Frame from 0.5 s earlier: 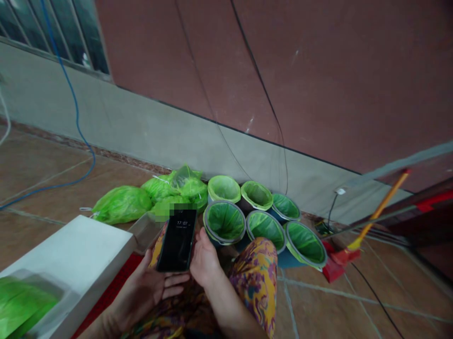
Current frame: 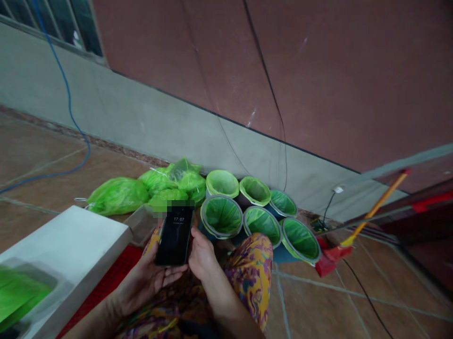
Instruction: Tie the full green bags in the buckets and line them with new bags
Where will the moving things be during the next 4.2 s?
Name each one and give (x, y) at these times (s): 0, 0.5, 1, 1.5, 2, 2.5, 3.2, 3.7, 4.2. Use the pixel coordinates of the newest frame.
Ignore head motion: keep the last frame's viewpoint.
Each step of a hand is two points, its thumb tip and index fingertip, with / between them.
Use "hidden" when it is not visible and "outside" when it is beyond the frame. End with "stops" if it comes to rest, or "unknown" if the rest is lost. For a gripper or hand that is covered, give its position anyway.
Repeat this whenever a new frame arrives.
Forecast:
right hand: (190, 228)/(185, 225) (193, 230)/(189, 231) (193, 229)/(190, 230) (192, 229)/(188, 226) (181, 237)/(183, 223) (189, 227)/(184, 226) stops

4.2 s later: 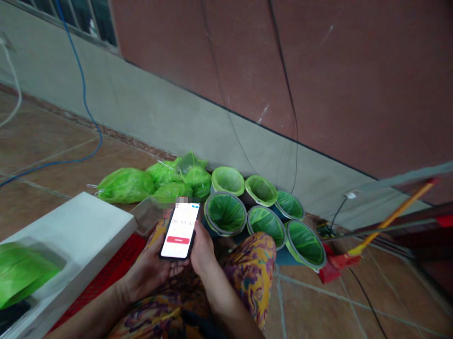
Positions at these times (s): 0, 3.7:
right hand: (195, 221)/(187, 219) (234, 200)/(225, 201)

